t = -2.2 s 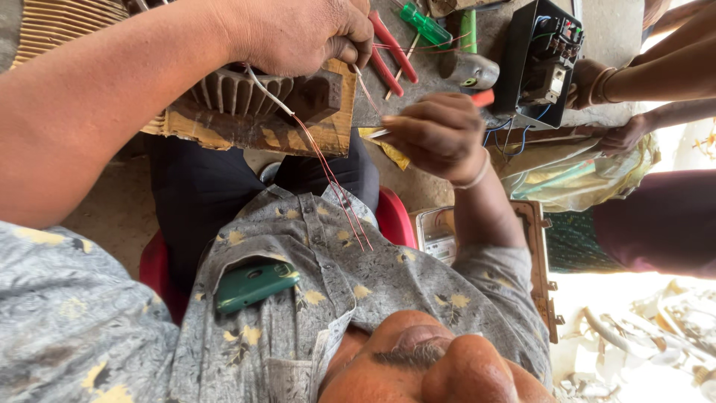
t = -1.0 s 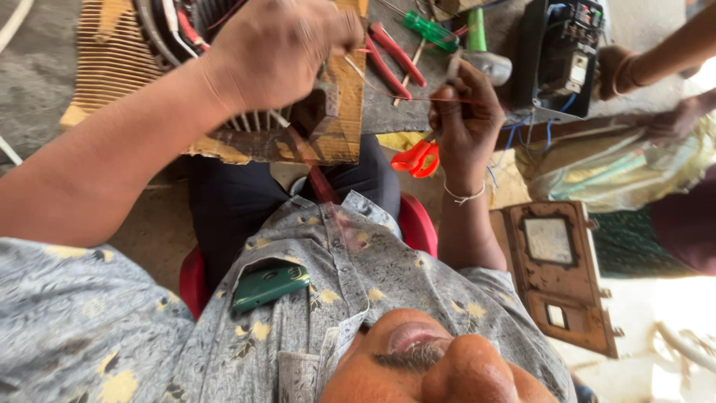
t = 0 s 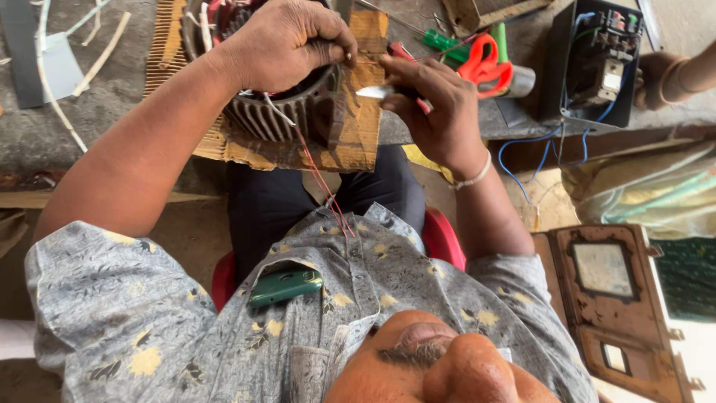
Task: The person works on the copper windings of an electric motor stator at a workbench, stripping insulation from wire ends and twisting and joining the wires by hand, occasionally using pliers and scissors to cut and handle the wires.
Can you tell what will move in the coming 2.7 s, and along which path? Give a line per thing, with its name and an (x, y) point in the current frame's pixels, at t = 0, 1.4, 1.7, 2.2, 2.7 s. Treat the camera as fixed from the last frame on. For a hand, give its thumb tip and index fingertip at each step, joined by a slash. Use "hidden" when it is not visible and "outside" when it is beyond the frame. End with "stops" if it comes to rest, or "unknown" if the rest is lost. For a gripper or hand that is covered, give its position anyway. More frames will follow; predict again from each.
orange-handled scissors: (453, 76) (481, 82) (426, 150) (407, 149) (427, 201)
copper wire lead with white sleeve: (383, 63) (408, 78) (435, 115) (411, 128) (440, 109)
left hand: (342, 55)/(350, 59) (369, 62)/(378, 68) (369, 68)/(379, 69) (361, 75)/(369, 75) (180, 68)/(178, 47)
right hand: (379, 101)/(385, 66) (427, 114)/(428, 86) (420, 103)/(427, 78) (401, 122)/(413, 99) (442, 172)/(437, 160)

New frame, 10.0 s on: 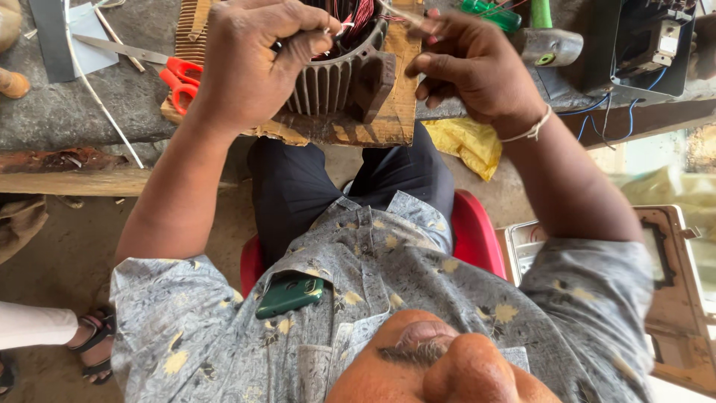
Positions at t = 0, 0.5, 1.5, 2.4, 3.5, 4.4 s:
copper wire lead with white sleeve: (442, 28) (425, 33) (411, 25) (423, 15) (447, 13) (439, 4)
copper wire lead with white sleeve: (331, 31) (337, 32) (400, 39) (414, 50) (428, 51) (438, 48)
left hand: (326, 32)/(331, 27) (329, 40)/(330, 38) (384, 42)/(380, 30) (399, 34)/(404, 16) (407, 37)/(407, 32) (409, 31)/(408, 30)
right hand: (417, 60)/(415, 29) (399, 18)/(408, 9) (425, 47)/(418, 37) (409, 25)/(402, 32) (436, 45)/(438, 55) (465, 47)/(466, 30)

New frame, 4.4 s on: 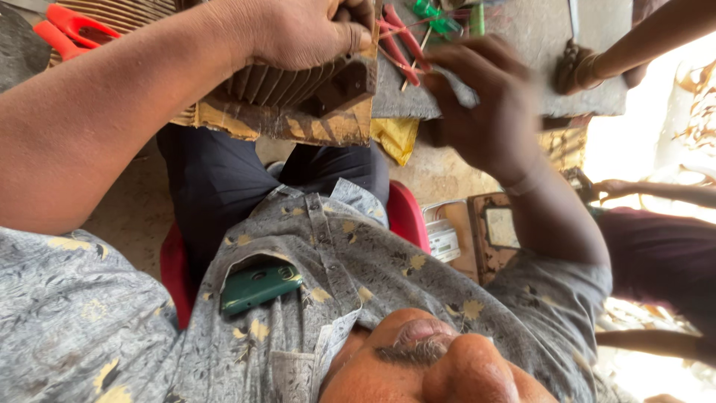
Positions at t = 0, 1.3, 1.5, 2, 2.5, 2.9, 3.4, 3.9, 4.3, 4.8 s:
copper wire lead with white sleeve: (408, 27) (415, 44) (373, 34) (391, 33) (408, 32) (413, 37) (419, 45) (377, 20) (376, 17) (431, 34)
copper wire lead with white sleeve: (401, 66) (401, 99) (391, 76) (361, 45) (407, 75) (373, 36) (418, 83) (415, 89) (379, 36) (386, 52)
left hand: (372, 41)/(367, 36) (362, 52)/(345, 52) (361, 39)/(357, 31) (350, 41)/(333, 27) (364, 47)/(361, 36) (370, 35)/(367, 21) (366, 50)/(364, 41) (364, 38)/(365, 22) (361, 36)/(358, 16) (360, 37)/(356, 30)
right hand: (430, 74)/(433, 60) (518, 108)/(515, 110) (407, 68)/(393, 44) (370, 45)/(365, 33) (411, 57)/(417, 39) (380, 38)/(379, 24) (450, 111)/(468, 118) (381, 49)/(381, 39) (392, 25)/(374, 21) (396, 51)/(387, 81)

